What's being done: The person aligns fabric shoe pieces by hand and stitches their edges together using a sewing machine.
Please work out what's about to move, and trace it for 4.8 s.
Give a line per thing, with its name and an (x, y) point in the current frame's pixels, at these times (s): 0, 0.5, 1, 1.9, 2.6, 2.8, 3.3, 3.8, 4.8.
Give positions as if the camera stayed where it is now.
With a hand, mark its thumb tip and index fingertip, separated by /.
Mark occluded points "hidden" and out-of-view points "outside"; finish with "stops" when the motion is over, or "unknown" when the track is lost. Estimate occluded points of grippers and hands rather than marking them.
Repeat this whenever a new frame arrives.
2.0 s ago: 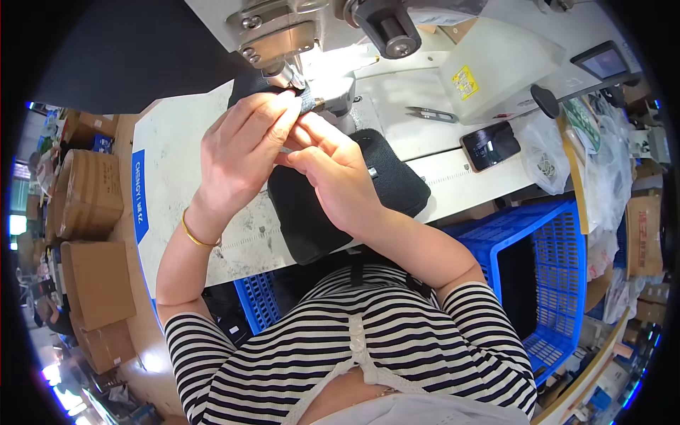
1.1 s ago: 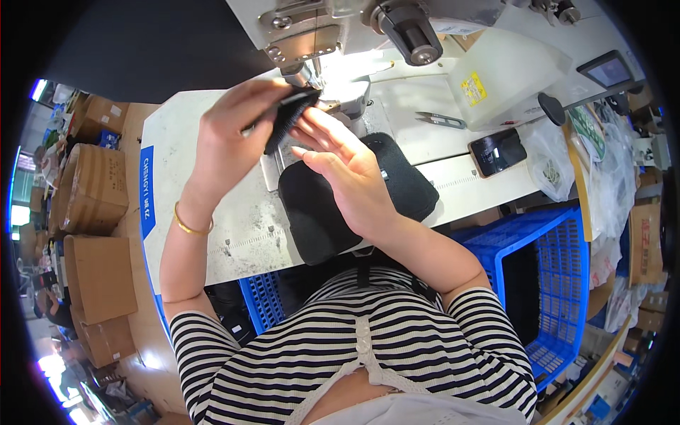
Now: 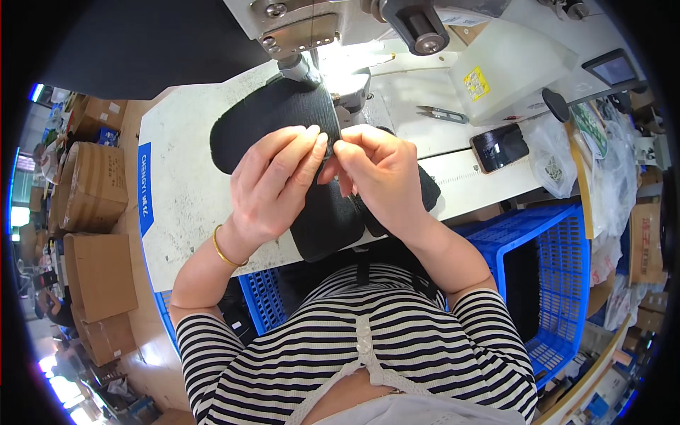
black fabric shoe piece: (272, 119) (243, 97) (241, 106) (283, 116) (273, 89) (298, 114) hidden hidden hidden
black fabric shoe piece: (325, 219) (325, 219) (325, 219) (325, 219) (325, 219) (325, 219) (325, 219) (309, 210) (279, 173)
black mesh shoe piece: (423, 189) (423, 189) (423, 189) (423, 189) (423, 189) (423, 189) (374, 171) (384, 167) (342, 157)
left hand: (306, 163)/(318, 139) (298, 123)/(308, 100) (298, 112)/(310, 88) (303, 158)/(325, 128) (301, 121)/(317, 97) (313, 136)/(311, 101) (258, 21)/(260, 10) (324, 209)/(303, 171) (274, 160)/(260, 137)
right hand: (338, 145)/(327, 153) (334, 115)/(320, 125) (331, 136)/(317, 139) (325, 146)/(314, 152) (324, 123)/(317, 137) (336, 137)/(332, 130) (382, 178)/(413, 130) (405, 170)/(422, 142) (353, 195)/(356, 186)

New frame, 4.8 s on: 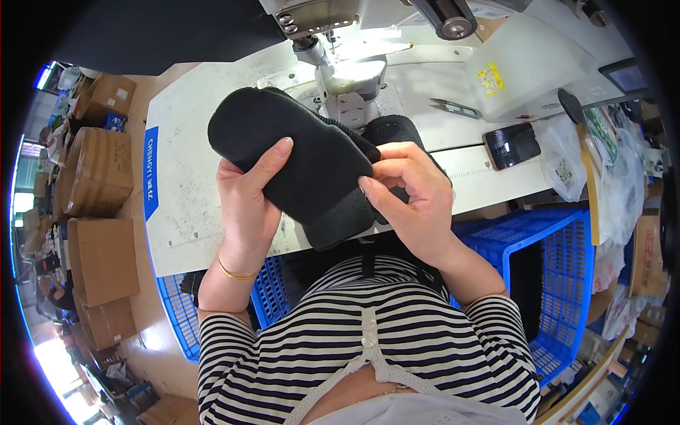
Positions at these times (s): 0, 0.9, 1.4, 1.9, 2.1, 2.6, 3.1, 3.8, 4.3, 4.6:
black fabric shoe piece: (291, 155) (297, 108) (303, 97) (314, 98) (314, 91) (302, 79) (284, 61) (307, 76) (308, 99) (296, 114)
left hand: (284, 145)/(270, 121) (289, 62)/(282, 49) (288, 50)/(281, 42) (321, 115)/(311, 82) (312, 127)/(314, 98) (297, 126)/(319, 106) (302, 111)/(317, 81) (282, 90)/(295, 60) (304, 144)/(322, 119) (315, 160)/(334, 150)
right hand: (364, 183)/(368, 175) (351, 128)/(339, 126) (356, 112)/(340, 114) (347, 115)/(334, 110) (346, 123)/(324, 109) (335, 141)/(311, 108) (316, 137)/(309, 83) (326, 134)/(316, 88) (343, 146)/(326, 144) (348, 150)/(341, 161)

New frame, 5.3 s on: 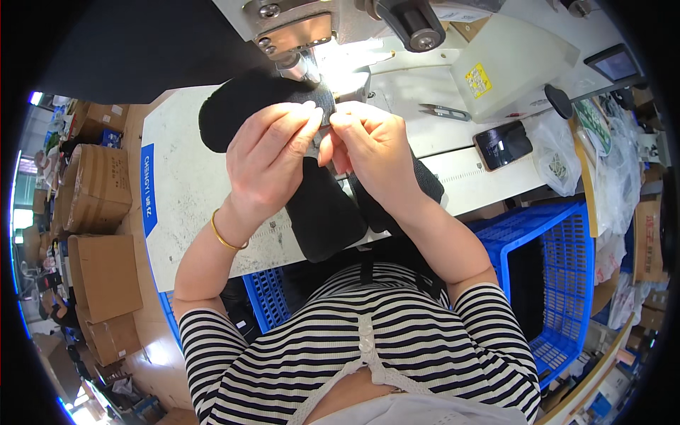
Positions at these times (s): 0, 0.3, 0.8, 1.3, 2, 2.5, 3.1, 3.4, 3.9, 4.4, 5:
black fabric shoe piece: (255, 102) (234, 97) (231, 136) (290, 89) (276, 102) (283, 123) (270, 92) (287, 119) hidden hidden hidden
black fabric shoe piece: (324, 212) (324, 212) (324, 212) (324, 212) (324, 212) (324, 212) (324, 212) (324, 212) (324, 212) (325, 207) (321, 186)
black mesh shoe piece: (385, 204) (385, 204) (385, 204) (385, 204) (385, 204) (385, 204) (385, 204) (385, 204) (381, 170) (379, 176) (360, 165)
left hand: (299, 139)/(311, 116) (293, 115)/(304, 95) (300, 109)/(309, 85) (273, 130)/(288, 85) (282, 126)/(308, 97) (308, 175)/(328, 142) (313, 136)/(323, 105) (250, 132)/(208, 91) (260, 64)/(245, 54) (312, 196)/(288, 164) (315, 171)/(310, 145)
right hand: (337, 119)/(330, 143) (331, 124)/(313, 134) (325, 143)/(311, 155) (299, 135)/(298, 133) (295, 135)/(287, 147) (329, 149)/(310, 147) (330, 128)/(313, 135) (347, 147)/(340, 140) (387, 179)/(412, 142) (399, 171)/(407, 160) (360, 166)/(346, 155)

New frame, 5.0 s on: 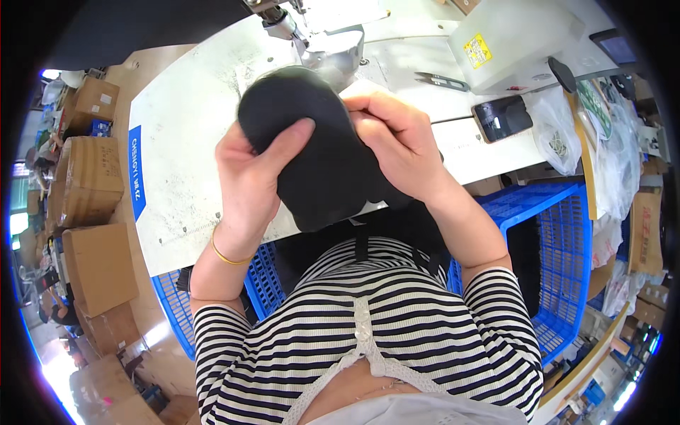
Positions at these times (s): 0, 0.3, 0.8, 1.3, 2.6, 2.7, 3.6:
black fabric shoe piece: (310, 143) (274, 134) (265, 110) (263, 65) (263, 49) (260, 44) (250, 33)
black mesh shoe piece: (359, 125) (337, 110) hidden hidden hidden hidden hidden
left hand: (305, 134)/(299, 107) (240, 121)/(236, 99) (253, 83)/(245, 66) (258, 20)/(255, 11) (280, 106)/(301, 78) (281, 101)/(300, 70) (288, 79)/(298, 50)
right hand: (354, 127)/(338, 114) (356, 155)/(360, 151) (342, 140)/(335, 127) (326, 77)/(317, 79) (309, 116)/(284, 85) (307, 110)/(285, 77) (293, 112)/(286, 62)

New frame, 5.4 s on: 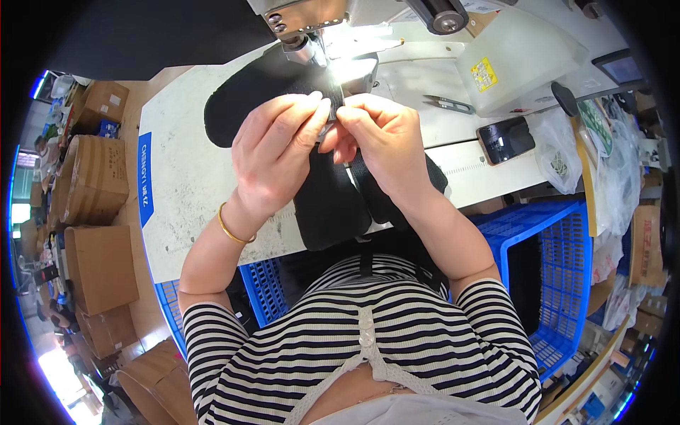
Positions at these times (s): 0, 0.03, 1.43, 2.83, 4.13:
black fabric shoe piece: (260, 90) (260, 88) (275, 84) (293, 104) hidden
black fabric shoe piece: (330, 202) (330, 202) (330, 202) (330, 202) (291, 179)
black mesh shoe piece: (385, 198) (385, 198) (385, 198) (385, 198) (422, 134)
left hand: (308, 130)/(320, 106) (309, 128)/(320, 103) (287, 129)/(309, 98) (237, 83)/(236, 68) (291, 161)/(292, 147)
right hand: (340, 113)/(330, 130) (339, 109)/(329, 126) (306, 127)/(292, 127) (374, 148)/(389, 117) (450, 132)/(452, 114)

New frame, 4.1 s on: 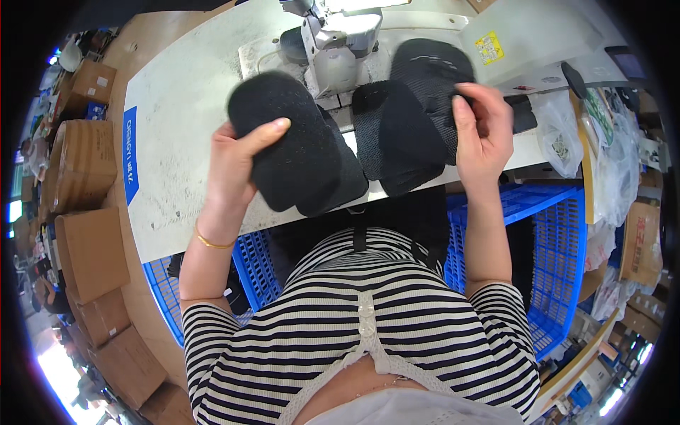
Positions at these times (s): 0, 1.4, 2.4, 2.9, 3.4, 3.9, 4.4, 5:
black fabric shoe piece: (283, 138) (280, 50) (279, 24) (275, 7) (259, 3) (294, 41) (298, 49) (283, 54)
black mesh shoe piece: (431, 96) hidden hidden hidden hidden (299, 79) (334, 74) hidden
left hand: (283, 124)/(284, 110) (279, 8)/(272, 3) (287, 94)/(305, 60) (289, 75)/(307, 40) (301, 66)/(310, 31) (288, 70)/(311, 38) (297, 105)/(316, 63) (308, 114)/(326, 84)
right hand: (457, 99)/(462, 80) (344, 66)/(332, 82) (323, 100)/(298, 70) (309, 89)/(290, 49) (302, 82)/(294, 32) (314, 86)/(301, 44) (332, 101)/(315, 103) (348, 100)/(334, 112)

